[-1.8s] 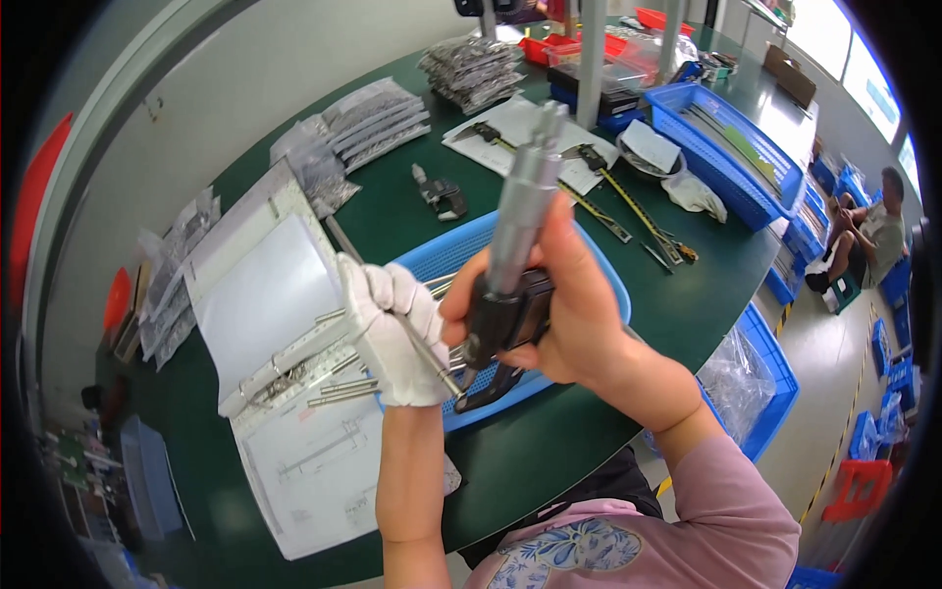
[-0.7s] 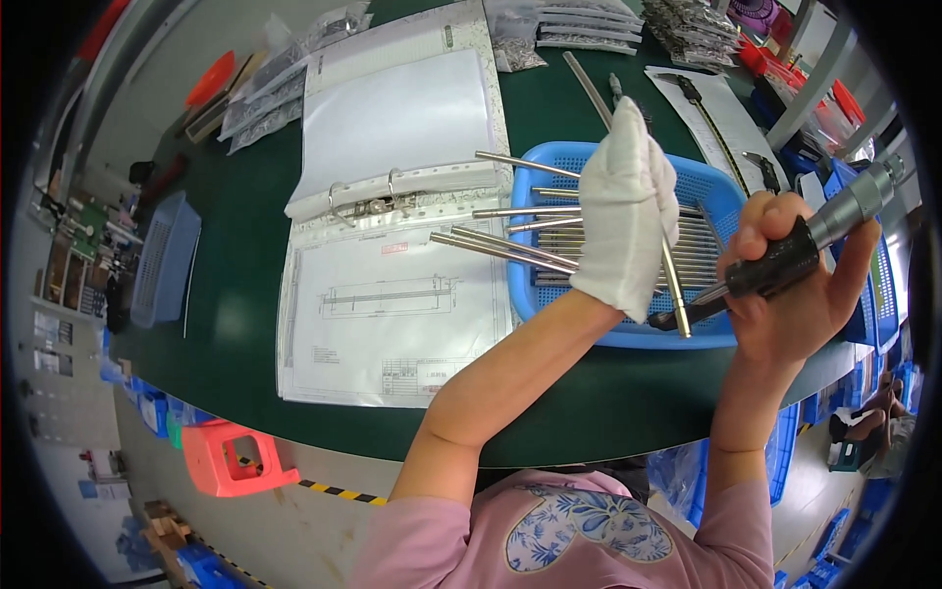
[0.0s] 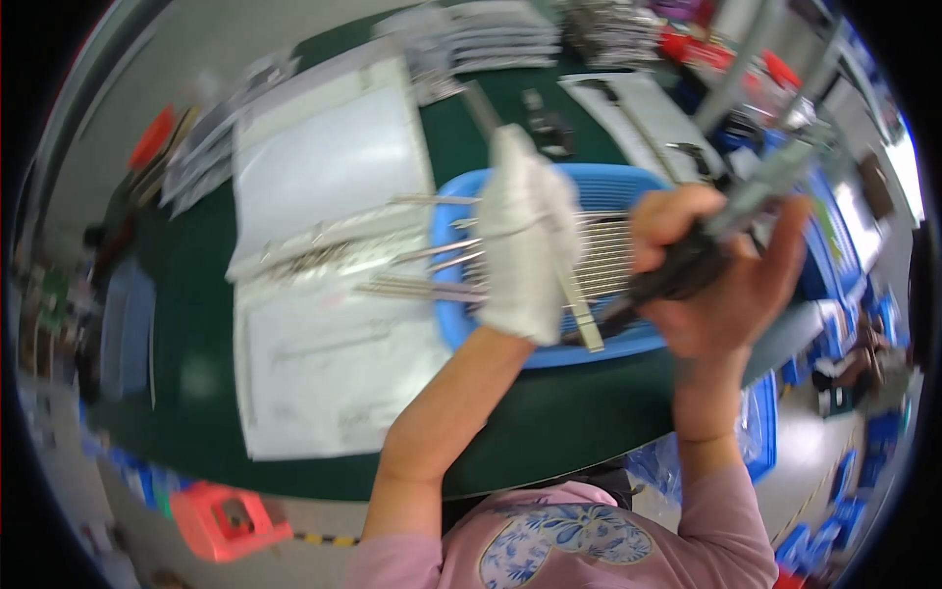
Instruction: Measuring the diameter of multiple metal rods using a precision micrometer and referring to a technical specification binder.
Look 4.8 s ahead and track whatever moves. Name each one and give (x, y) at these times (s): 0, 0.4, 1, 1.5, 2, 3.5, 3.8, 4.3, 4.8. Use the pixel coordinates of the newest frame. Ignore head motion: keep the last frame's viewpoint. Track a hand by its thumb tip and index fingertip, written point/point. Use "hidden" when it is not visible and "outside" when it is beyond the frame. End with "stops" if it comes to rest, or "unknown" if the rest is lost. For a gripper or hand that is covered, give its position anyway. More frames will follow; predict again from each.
black and silver digital micrometer: (699, 247) (689, 238) (685, 239) (686, 241) (682, 238) (865, 298) (869, 304) (866, 329) (738, 298)
steel rod: (542, 221) (563, 222) (562, 221) (562, 220) (562, 230) (709, 306) (709, 306) (709, 306) hidden
steel rod: hidden hidden hidden hidden hidden hidden (482, 267) (519, 271) (482, 225)
left hand: (501, 132)/(539, 204) (478, 144)/(507, 217) unknown
right hand: (808, 204)/(658, 227) (767, 179)/(612, 230) (754, 177)/(639, 218) (751, 184)/(652, 201) (749, 191)/(612, 239) (903, 286)/(882, 257) unknown

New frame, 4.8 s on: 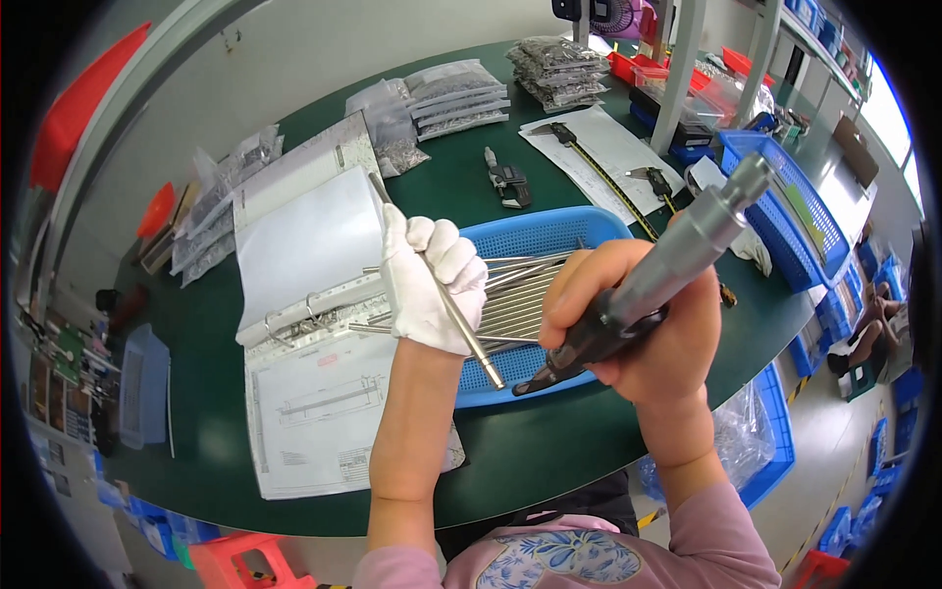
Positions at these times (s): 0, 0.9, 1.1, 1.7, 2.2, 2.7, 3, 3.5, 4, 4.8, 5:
black and silver digital micrometer: (626, 306) (592, 300) (591, 301) (572, 297) (567, 293) (582, 298) (580, 292) (572, 291) stops
steel rod: (434, 280) (448, 295) (448, 296) (450, 298) (441, 301) (445, 299) (456, 305) stops
left hand: (386, 202)/(411, 250) (395, 219)/(424, 258) unknown
right hand: (703, 212)/(566, 319) (651, 220)/(530, 310) (658, 223)/(532, 308) (669, 206)/(517, 311) (634, 239)/(509, 319) (653, 194)/(525, 307) (651, 200)/(524, 297) (652, 200)/(521, 300) (623, 225)/(519, 314) (636, 200)/(518, 298) (640, 203)/(515, 301)

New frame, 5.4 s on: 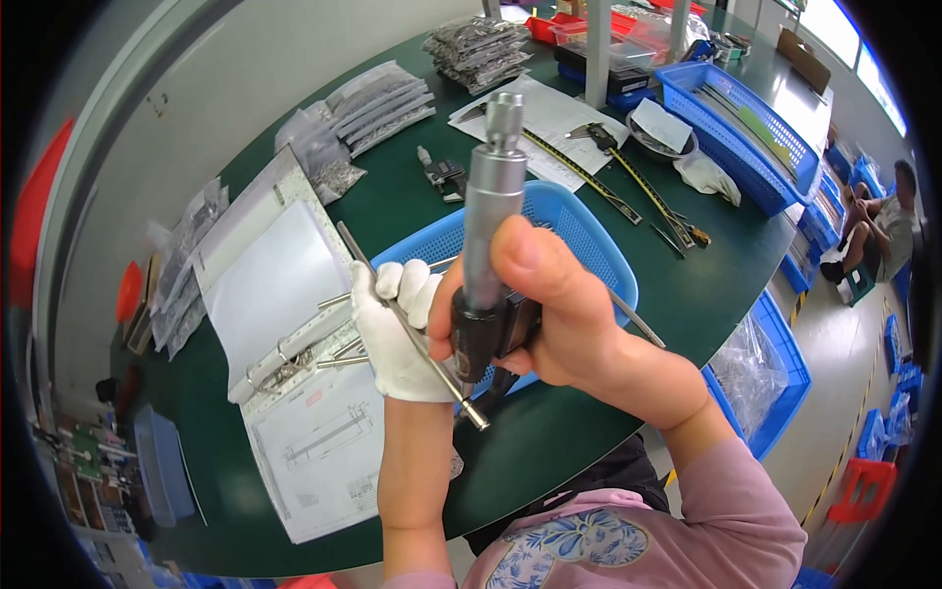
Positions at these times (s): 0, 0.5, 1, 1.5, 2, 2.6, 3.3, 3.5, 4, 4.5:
black and silver digital micrometer: (486, 297) (493, 290) (648, 215) (591, 256) (597, 255) (586, 264) (568, 266) (570, 264) (544, 253) (554, 250)
steel rod: (408, 328) (400, 326) (363, 255) (412, 282) (414, 279) (422, 283) (417, 286) (415, 279) (406, 284) (417, 283)
left hand: (357, 261)/(389, 294) (352, 252)/(377, 292) (366, 228)/(398, 250) (467, 244)/(431, 266) (469, 246)/(433, 267) (485, 253)/(441, 269) (471, 251)/(434, 269) (460, 248)/(430, 271) (441, 254)/(420, 272) (468, 248)/(433, 271)
right hand: (514, 222)/(447, 332) (527, 177)/(448, 309) (696, 141)/(592, 186) (637, 139)/(526, 270) (645, 139)/(531, 262) (639, 141)/(522, 283) (655, 143)/(505, 292) (641, 161)/(501, 294) (605, 134)/(475, 284) (609, 136)/(498, 257)

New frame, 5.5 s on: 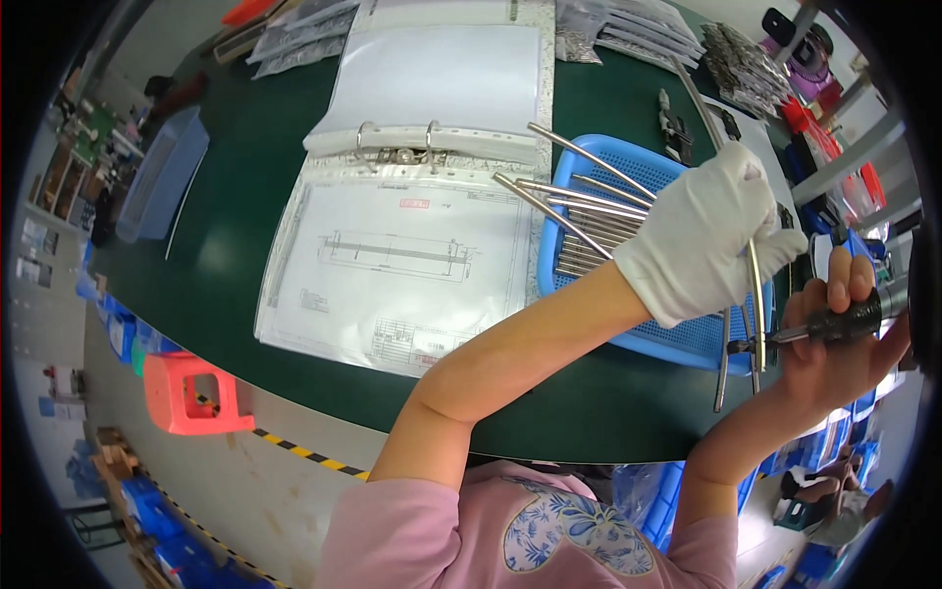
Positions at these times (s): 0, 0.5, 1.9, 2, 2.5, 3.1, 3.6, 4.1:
black and silver digital micrometer: (854, 318) (842, 310) (848, 293) (846, 293) hidden (898, 381) (899, 379) (898, 367)
steel rod: (724, 339) (724, 339) (724, 339) (724, 339) (724, 339) (724, 339) (712, 362) (709, 350)
steel rod: (740, 214) (745, 201) (840, 261) (837, 259) (824, 327) (793, 348) (766, 353) (754, 333)
steel rod: (748, 339) (748, 339) (748, 339) (748, 339) (748, 339) (748, 339) (732, 354) (733, 334)
left hand: (791, 250)/(754, 224) (770, 227)/(738, 212) (715, 212)/(685, 196) (695, 171)/(684, 187) (731, 316)/(717, 298) (714, 305)/(731, 309) (720, 358)/(704, 331) (707, 326)/(706, 310)
right hand: (902, 316)/(856, 295) (901, 299)/(846, 273) (891, 276)/(806, 274) (888, 272)/(807, 276) unknown

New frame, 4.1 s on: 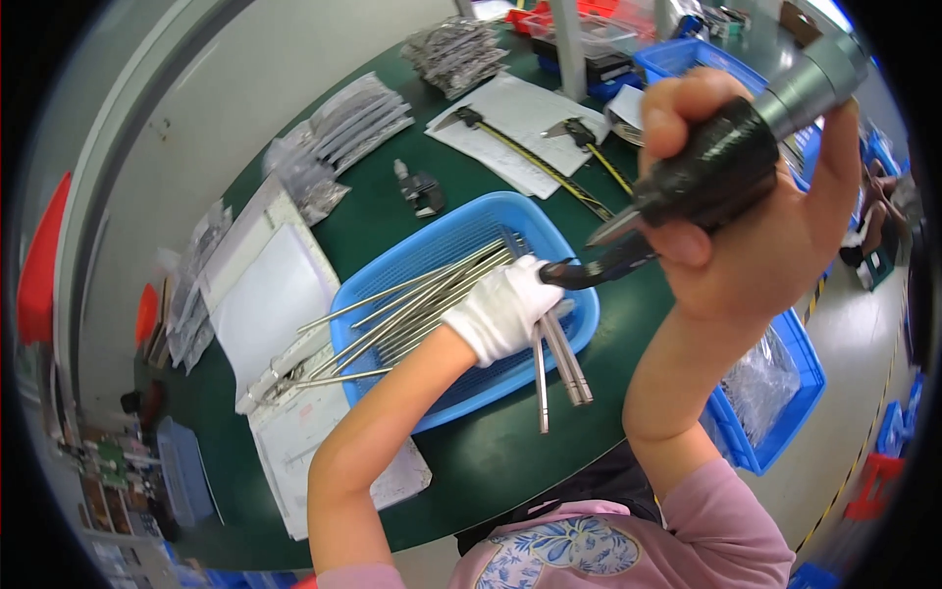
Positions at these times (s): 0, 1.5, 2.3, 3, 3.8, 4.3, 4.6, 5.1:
black and silver digital micrometer: (714, 162) (486, 290) (470, 287) (417, 295) (436, 283) (440, 282) (426, 287) (424, 284)
steel rod: (539, 353) (523, 391) stops
steel rod: (542, 317) (560, 388) stops
steel rod: (553, 318) (566, 388) stops
left hand: (558, 313)/(544, 303) (328, 273)/(349, 303) (328, 270)/(354, 304) (353, 268)/(380, 296) (340, 275)/(369, 302) (344, 272)/(378, 306) (343, 275)/(377, 306) (367, 291)/(370, 266)
right hand: (853, 130)/(688, 107) (555, 133)/(423, 295) (527, 135)/(407, 289) (438, 167)/(383, 310) (481, 139)/(389, 299) (485, 143)/(391, 300) (472, 151)/(390, 305) (434, 176)/(383, 304)

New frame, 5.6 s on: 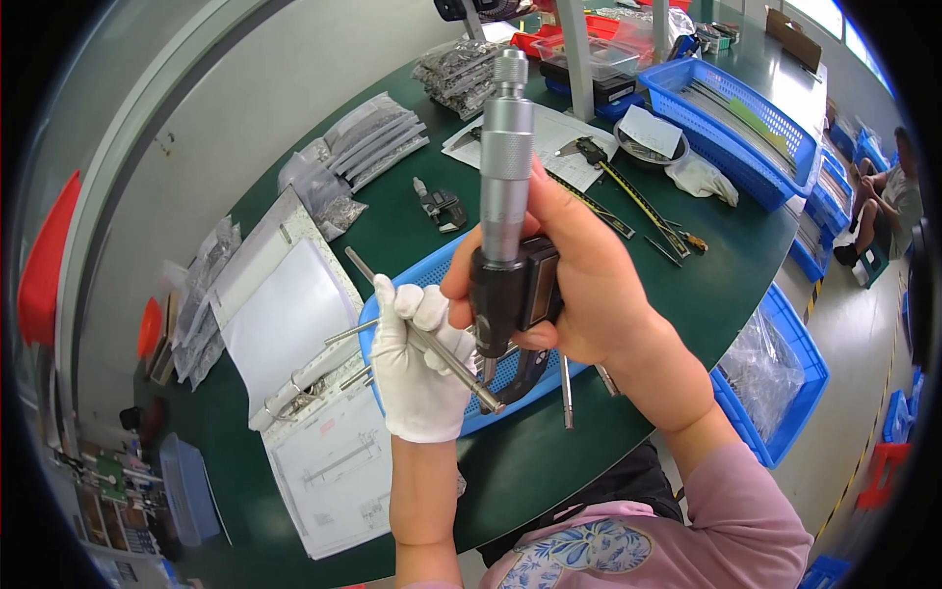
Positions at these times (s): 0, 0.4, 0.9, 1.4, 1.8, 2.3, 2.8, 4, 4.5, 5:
black and silver digital micrometer: (505, 262) (510, 263) (504, 272) (501, 267) (598, 189) (535, 266) (530, 271) (504, 284) (491, 281) (508, 271)
steel rod: (419, 333) (426, 332) (424, 330) (421, 335) (329, 307) (398, 319) (411, 323) (411, 323) (401, 323) (414, 324)
left hand: (371, 287)/(408, 313) (380, 285)/(418, 315) (385, 280)/(419, 314) (386, 279)/(419, 305) (314, 293)/(346, 287) (442, 271)/(415, 307) (462, 277)/(431, 287) (456, 284)/(429, 309) (447, 292)/(421, 312) (462, 284)/(435, 301)
right hand: (532, 147)/(452, 284) (546, 152)/(456, 281) (515, 183)/(459, 275) (518, 162)/(466, 302) (646, 96)/(548, 180) (566, 151)/(488, 275) (565, 159)/(475, 281) (517, 191)/(463, 315) (532, 153)/(443, 302) (541, 164)/(458, 290)

